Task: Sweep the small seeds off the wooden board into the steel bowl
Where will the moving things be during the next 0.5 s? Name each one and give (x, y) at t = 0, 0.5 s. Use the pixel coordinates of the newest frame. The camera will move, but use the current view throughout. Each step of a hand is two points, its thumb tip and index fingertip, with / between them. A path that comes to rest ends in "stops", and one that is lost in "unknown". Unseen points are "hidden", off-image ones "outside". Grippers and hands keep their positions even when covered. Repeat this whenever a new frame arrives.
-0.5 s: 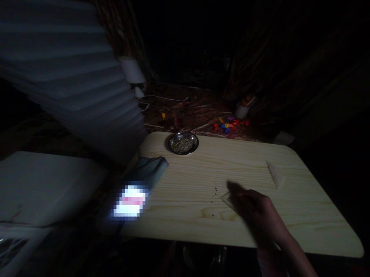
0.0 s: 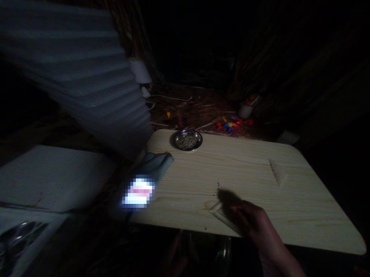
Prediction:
clear plastic triangular scraper: (221, 212) (220, 204)
left hand: (194, 238)/(195, 230) (187, 242)/(189, 234)

